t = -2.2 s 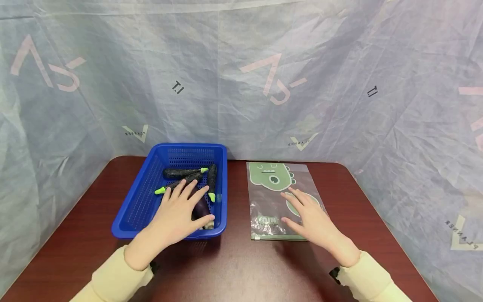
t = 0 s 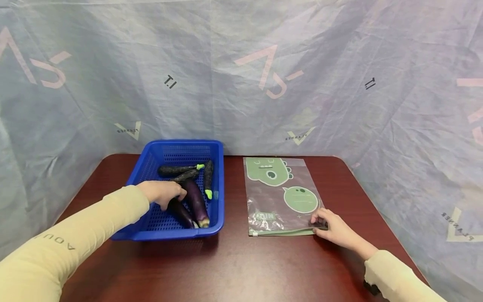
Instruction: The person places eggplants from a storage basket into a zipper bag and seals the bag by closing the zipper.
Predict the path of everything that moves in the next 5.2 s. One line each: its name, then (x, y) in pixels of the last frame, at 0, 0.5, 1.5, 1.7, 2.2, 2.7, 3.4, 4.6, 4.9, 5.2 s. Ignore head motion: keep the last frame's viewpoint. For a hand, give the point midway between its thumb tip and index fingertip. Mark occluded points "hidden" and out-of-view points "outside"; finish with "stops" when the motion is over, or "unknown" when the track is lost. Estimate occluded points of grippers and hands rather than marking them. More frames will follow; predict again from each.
slender purple eggplant: (178, 211) (177, 210) (179, 192) (179, 188) (178, 182) (180, 175) (200, 175) (248, 188) (256, 195) (264, 201)
left hand: (171, 206) (168, 203) (166, 191) (163, 189) (161, 185) (163, 182) (182, 178) (230, 189) (239, 192) (248, 198)
right hand: (315, 228) (316, 228) (325, 219) (326, 217) (327, 212) (326, 209) (327, 208) stops

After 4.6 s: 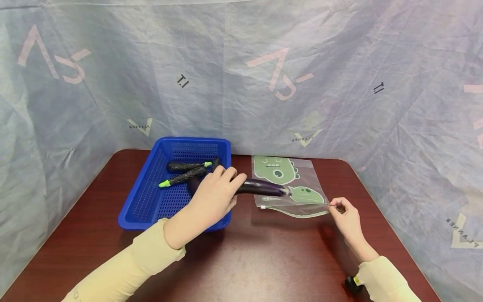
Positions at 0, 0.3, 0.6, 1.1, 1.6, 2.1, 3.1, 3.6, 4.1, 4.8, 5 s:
slender purple eggplant: (257, 186) (265, 193) (271, 199) (276, 204) (279, 206) (282, 208) (285, 214) stops
left hand: (239, 187) (248, 191) (256, 196) (265, 202) (269, 206) (272, 210) (276, 217) (277, 223) (278, 229) stops
right hand: (331, 207) (331, 206) (331, 206) (330, 207) (329, 206) (327, 205) (320, 208) (319, 210) stops

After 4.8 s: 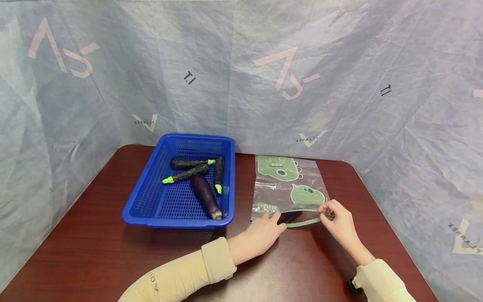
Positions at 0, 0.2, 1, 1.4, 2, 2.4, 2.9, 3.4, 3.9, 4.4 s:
slender purple eggplant: (286, 217) (287, 217) (294, 212) (295, 211) (295, 208) (297, 207) (298, 205) stops
left hand: (279, 230) (281, 230) (286, 227) (288, 227) (292, 235) (291, 234) (295, 229) (299, 227) stops

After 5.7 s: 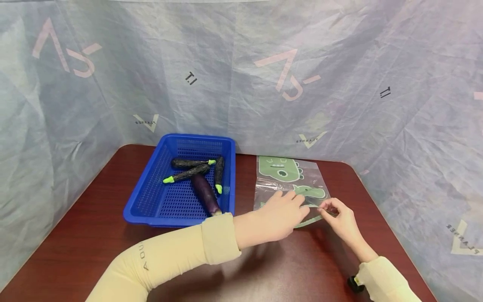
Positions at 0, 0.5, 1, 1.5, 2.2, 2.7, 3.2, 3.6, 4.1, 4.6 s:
left hand: (298, 217) (286, 194) (254, 170) (228, 164) (203, 161) (197, 165) (192, 172) (191, 173) (192, 173) (188, 170)

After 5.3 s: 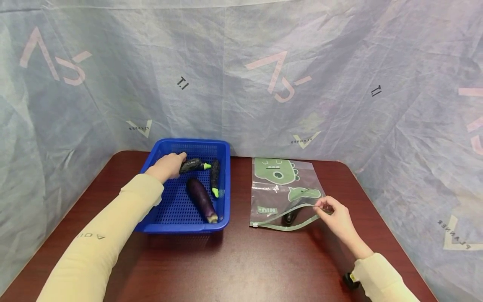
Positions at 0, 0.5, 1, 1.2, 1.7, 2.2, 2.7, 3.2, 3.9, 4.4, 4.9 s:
dark bumpy vegetable with bright green tip: (184, 168) (187, 164) (190, 163) (193, 162) (199, 165) (208, 170) (223, 180) (240, 190) (260, 205) (268, 208) (275, 210)
left hand: (182, 168) (186, 162) (190, 162) (192, 164) (196, 168) (207, 173) (223, 181) (238, 191) (257, 205) (265, 208) (271, 210)

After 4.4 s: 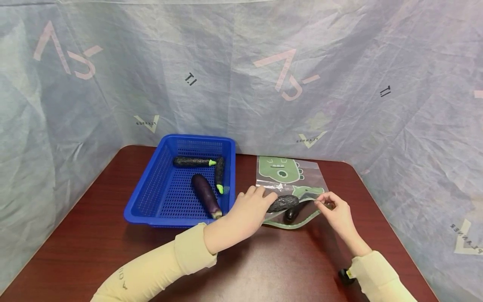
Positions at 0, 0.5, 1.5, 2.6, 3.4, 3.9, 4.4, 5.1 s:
dark bumpy vegetable with bright green tip: (273, 206) (280, 209) (291, 217) (296, 218) (287, 223) (286, 223) (289, 221) (297, 214)
left hand: (270, 206) (276, 209) (286, 218) (291, 222) (279, 229) (277, 234) (281, 231) (291, 226)

